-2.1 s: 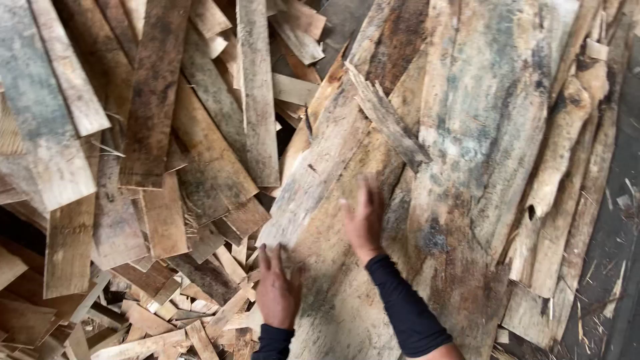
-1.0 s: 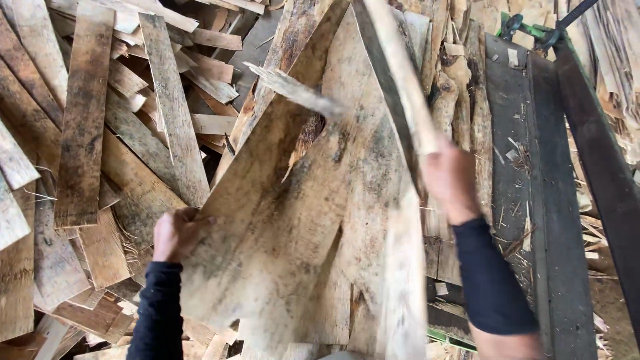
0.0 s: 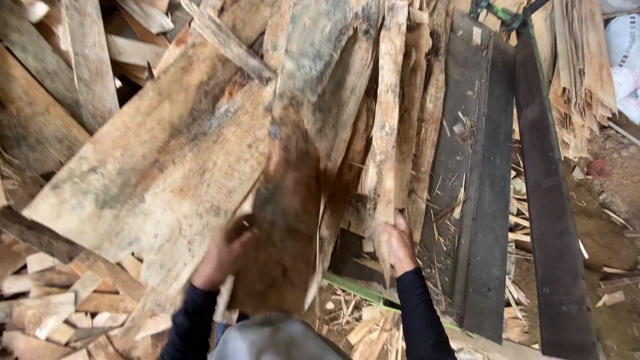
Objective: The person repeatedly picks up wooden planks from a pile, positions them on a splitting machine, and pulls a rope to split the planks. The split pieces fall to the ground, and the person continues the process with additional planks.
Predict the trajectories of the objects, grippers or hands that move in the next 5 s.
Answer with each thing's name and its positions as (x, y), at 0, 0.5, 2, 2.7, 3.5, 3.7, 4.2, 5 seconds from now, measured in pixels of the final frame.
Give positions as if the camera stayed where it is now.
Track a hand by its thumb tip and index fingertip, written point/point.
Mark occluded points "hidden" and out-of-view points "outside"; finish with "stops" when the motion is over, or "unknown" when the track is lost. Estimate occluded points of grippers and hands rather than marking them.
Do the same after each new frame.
narrow wood veneer strip: (387, 130) (398, 193) (466, 253) (481, 221) (480, 218) (483, 219) (491, 219) (460, 225)
green cutter blade lever with black handle and rope: (550, 190) (550, 190) (550, 190) (524, 217) (506, 210) (483, 212) (506, 213) (519, 217)
wide veneer sheet with blue-grey stain: (298, 130) outside stops
left hand: (253, 233)/(252, 217) (349, 308)/(343, 278) outside/(409, 343) (434, 332)/(434, 295) (455, 311)/(446, 277) (455, 316)/(448, 283) (450, 332)/(438, 294) (422, 287)/(422, 276)
right hand: (383, 225)/(393, 212) (384, 304)/(388, 290) (428, 356)/(422, 346) outside outside outside outside outside

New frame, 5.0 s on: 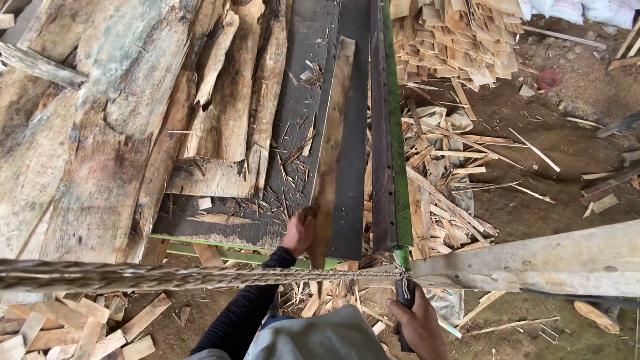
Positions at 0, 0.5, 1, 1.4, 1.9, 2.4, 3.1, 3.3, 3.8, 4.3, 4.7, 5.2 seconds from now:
narrow wood veneer strip: (331, 155) (349, 159) (357, 149) (346, 145) (349, 141) (347, 145) (247, 132) (208, 189) (206, 182) (193, 193) (185, 197) (193, 210)
green cutter blade lever with black handle and rope: (386, 130) (382, 129) (385, 129) (368, 126) (370, 128) (373, 136) (378, 142) (377, 148) (375, 152) (369, 136) (374, 119) (350, 111)
left hand: (311, 220)/(313, 212) (337, 238)/(334, 218) (346, 229)/(341, 211) (343, 227)/(336, 208) (342, 214)/(337, 203) (339, 202)/(339, 194) (309, 184)/(308, 178) (305, 202)/(295, 196) (302, 199)/(293, 194) (283, 224)/(279, 223) (285, 258)/(274, 244) (259, 277)/(259, 267)
right hand: (389, 298)/(401, 290) (391, 295)/(398, 288) (390, 293)/(400, 280) (390, 292)/(397, 286) (379, 289)/(387, 284) (380, 292)/(389, 282) (383, 291)/(394, 280) (379, 292)/(392, 280) (373, 296)/(389, 287) (376, 294)/(389, 293) (396, 281)/(377, 274) (307, 280)/(304, 276)

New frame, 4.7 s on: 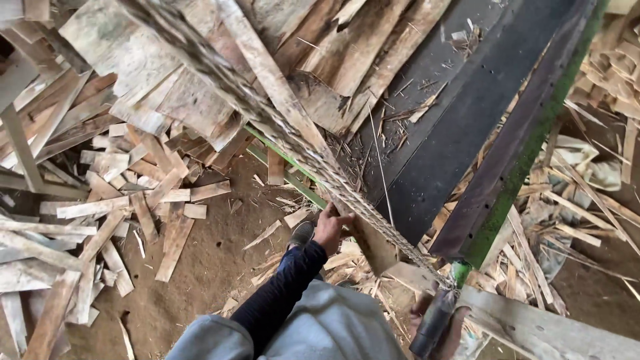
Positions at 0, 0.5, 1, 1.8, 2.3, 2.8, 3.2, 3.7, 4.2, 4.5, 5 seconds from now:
narrow wood veneer strip: (295, 115) (296, 130) (273, 106) (259, 124) (251, 97) outside hidden hidden hidden hidden hidden
green cutter blade lever with black handle and rope: (530, 130) (488, 107) stops
wide veneer sheet with blue-grey stain: (245, 45) (245, 45) (245, 45) (245, 45) (245, 45) (245, 45) (278, 13) (279, 19) (315, 40) (317, 48) (320, 45)
left hand: (351, 216)/(346, 198) (321, 219)/(323, 211) (294, 191)/(294, 179) (279, 201)/(284, 196) (274, 197)/(279, 185) outside (225, 129)/(201, 127) (209, 124)/(206, 129) (272, 177)/(278, 179) (258, 166)/(251, 160) (251, 166)/(250, 159)
right hand: (449, 299)/(429, 281) (358, 246)/(356, 241) (383, 296)/(384, 290) unknown

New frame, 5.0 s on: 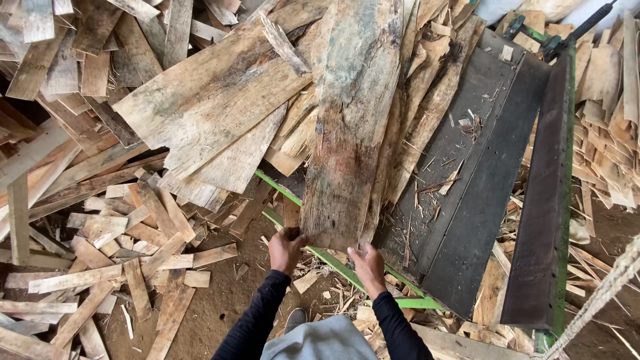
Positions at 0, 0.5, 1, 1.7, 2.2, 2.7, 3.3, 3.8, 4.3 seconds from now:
wide veneer sheet with blue-grey stain: (350, 120) (352, 137) (372, 128) (393, 127) (394, 132) (357, 162) (384, 163) (394, 146) (389, 145)
left hand: (303, 237)/(297, 228) (322, 266)/(319, 249) (399, 296)/(396, 259) (333, 236)/(320, 223) (347, 230)/(336, 217) (368, 194)/(369, 183) (409, 231)/(400, 216) (362, 219)/(359, 191) (356, 210)/(354, 184)
right hand: (351, 249)/(364, 239) (351, 264)/(370, 248) (397, 243)/(409, 236) (432, 247)/(433, 242) (435, 254)/(435, 246) (397, 314)/(401, 291) (406, 220)/(425, 205) (425, 199)/(425, 200) (429, 218)/(436, 215)

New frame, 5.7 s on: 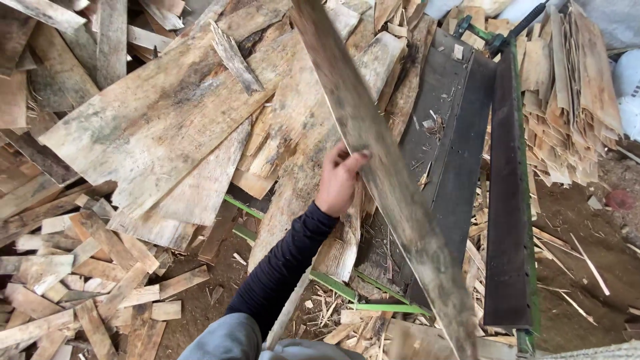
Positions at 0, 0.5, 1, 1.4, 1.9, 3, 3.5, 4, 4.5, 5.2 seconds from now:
wide veneer sheet with blue-grey stain: (380, 165) (254, 149) (235, 176) (249, 165) (267, 148) (367, 168) (387, 175) (403, 158) (379, 158) (371, 150)
left hand: (358, 155)/(363, 147) (199, 130)/(193, 118) (228, 193)/(233, 195) (225, 157)/(230, 156) (228, 140)/(232, 136) (360, 176)/(362, 175) (393, 224)/(402, 223) (392, 205)/(397, 206) (366, 219)/(374, 221) (320, 218)/(336, 221)

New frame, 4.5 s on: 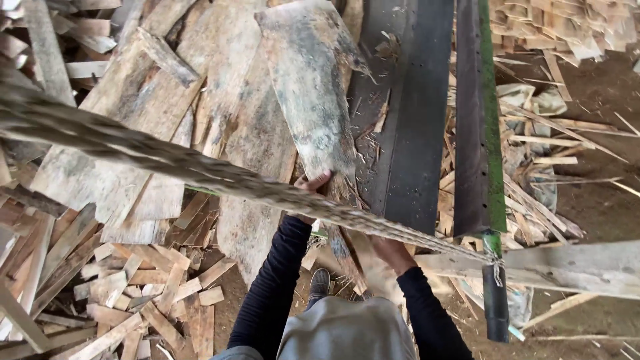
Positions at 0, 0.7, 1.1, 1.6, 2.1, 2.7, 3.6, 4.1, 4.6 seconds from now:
green cutter blade lever with black handle and rope: (478, 115) (478, 115) (478, 115) (478, 115) (478, 115) (478, 115) (484, 106) (483, 108) (460, 124)
wide veneer sheet with blue-grey stain: (315, 105) (295, 100) (280, 98) (157, 67) (328, 111) (380, 91) (422, 105) (419, 99) (416, 100)
short jagged veneer piece: hidden (402, 273) (389, 208) (327, 132) (293, 140) stops
left hand: (316, 170)/(328, 169) (274, 183)/(295, 180) (236, 186)/(266, 182) (171, 202)/(195, 189) (331, 207)/(321, 183) (380, 194)/(378, 195) (411, 178)/(405, 174) (411, 173)/(404, 171) (408, 176)/(396, 173)
right hand: (363, 230)/(363, 225) (334, 222)/(333, 206) (423, 149)/(417, 145) (366, 135)/(369, 127) (354, 237)/(349, 230) (403, 242)/(411, 229) (491, 277)/(511, 248) (493, 273)/(515, 247) (444, 282)/(461, 264)

